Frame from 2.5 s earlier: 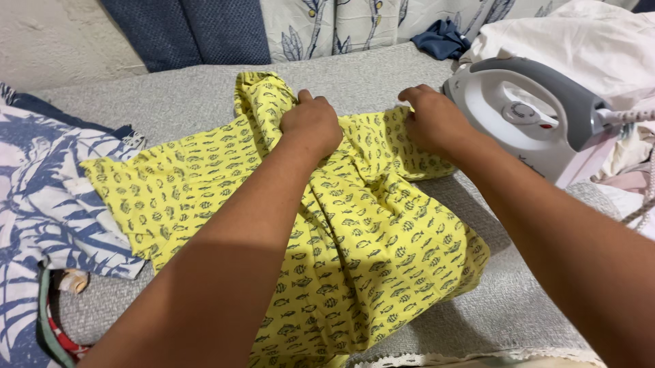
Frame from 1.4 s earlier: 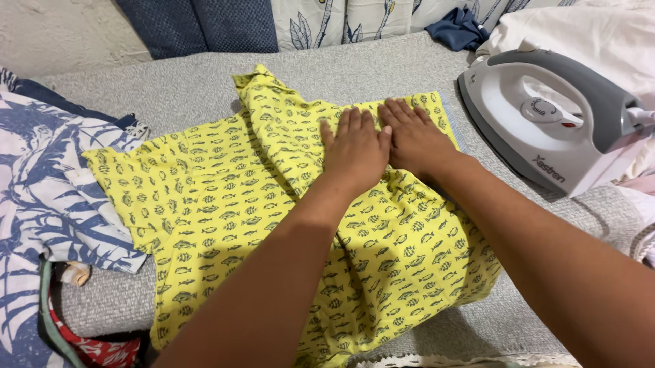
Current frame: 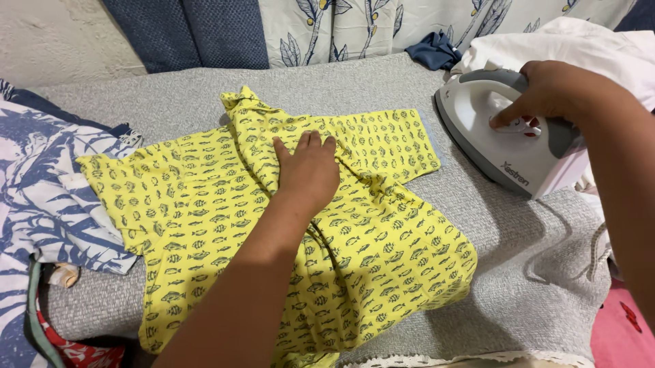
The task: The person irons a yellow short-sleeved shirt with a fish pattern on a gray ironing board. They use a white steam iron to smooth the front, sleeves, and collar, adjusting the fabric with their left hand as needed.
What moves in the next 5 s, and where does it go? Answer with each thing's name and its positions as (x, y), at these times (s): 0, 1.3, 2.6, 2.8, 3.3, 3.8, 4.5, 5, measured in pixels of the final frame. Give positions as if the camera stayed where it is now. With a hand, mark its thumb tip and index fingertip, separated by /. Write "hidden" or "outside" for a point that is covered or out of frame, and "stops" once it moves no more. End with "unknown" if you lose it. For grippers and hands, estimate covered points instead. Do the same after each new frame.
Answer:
white and gray steam iron: (515, 131) (458, 116) (443, 168) (421, 160) (392, 134) (425, 125) (439, 147) (380, 141)
left hand: (321, 166)/(328, 137) (322, 164)/(315, 142) (307, 159)/(307, 152) (312, 157)/(308, 148) (330, 164)/(334, 149) (358, 188)/(373, 182) (328, 177)/(333, 165) (326, 180)/(332, 162)
right hand: (497, 129)/(522, 97) (461, 101)/(462, 78) (443, 157)/(432, 116) (420, 145)/(414, 121) (392, 117)/(385, 79) (427, 110)/(430, 87) (444, 137)/(436, 112) (387, 121)/(393, 98)

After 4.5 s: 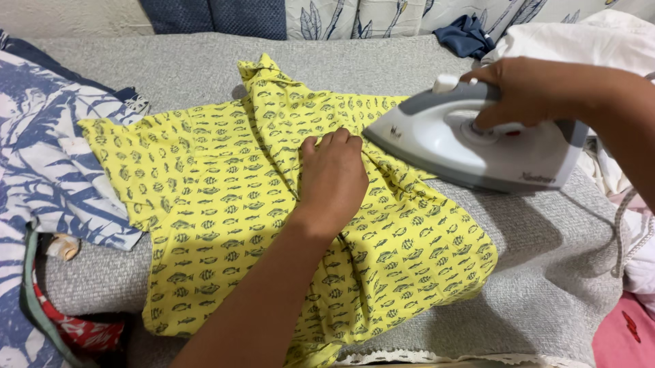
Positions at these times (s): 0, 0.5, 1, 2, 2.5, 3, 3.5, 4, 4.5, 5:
white and gray steam iron: (479, 137) (420, 125) (448, 147) (452, 113) (518, 148) (509, 143) (489, 136) (467, 156) (432, 139) (472, 166)
left hand: (352, 159)/(358, 147) (350, 163)/(357, 143) (350, 160)/(355, 146) (347, 163)/(354, 147) (378, 142)/(369, 135) (403, 160)/(387, 132) (392, 154)/(366, 129) (341, 152)/(339, 138) (339, 148)/(339, 139) (341, 146)/(339, 140)
right hand: (479, 128)/(472, 101) (422, 105)/(429, 80) (438, 135)/(449, 115) (456, 92)/(469, 92) (525, 127)/(539, 121) (524, 123)/(532, 111) (492, 116)/(502, 105) (471, 139)/(470, 117) (439, 120)/(442, 101) (483, 153)/(471, 123)

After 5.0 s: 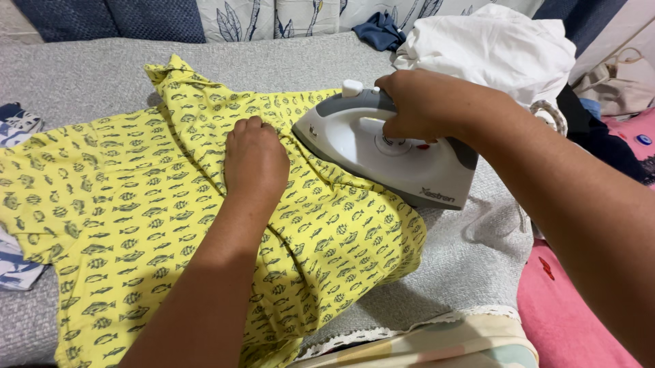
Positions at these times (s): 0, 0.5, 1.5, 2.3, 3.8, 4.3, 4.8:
yellow fish-print shirt: (219, 213) (219, 213) (219, 213) (219, 213) (219, 213) (236, 214) (237, 216)
white and gray steam iron: (389, 147) (326, 118) (336, 117) (426, 94) (405, 31) (421, 18) (421, 18)
left hand: (271, 144)/(269, 138) (267, 149)/(267, 141) (268, 146)/(267, 142) (268, 145)/(269, 140) (269, 149)/(269, 135) (214, 94)/(203, 62) (192, 102)/(186, 111)
right hand: (395, 134)/(384, 108) (344, 95)/(348, 87) (351, 97)/(348, 78) (432, 79)/(439, 71) (410, 53)/(427, 34) (368, 139)/(392, 156) (318, 169)/(334, 171)

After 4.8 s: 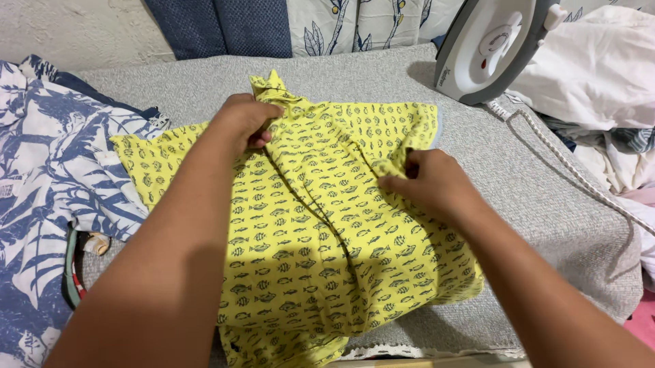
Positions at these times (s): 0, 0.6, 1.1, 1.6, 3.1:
yellow fish-print shirt: (307, 215) (420, 186) (417, 183) (427, 183) (426, 185)
left hand: (281, 112)/(275, 119) (379, 80)/(378, 73) (306, 128)/(295, 116) (259, 117)/(252, 111) (290, 109)/(289, 106)
right hand: (385, 180)/(401, 183) (571, 117)/(592, 95) (575, 127)/(598, 109) (363, 192)/(371, 172) (407, 163)/(430, 156)

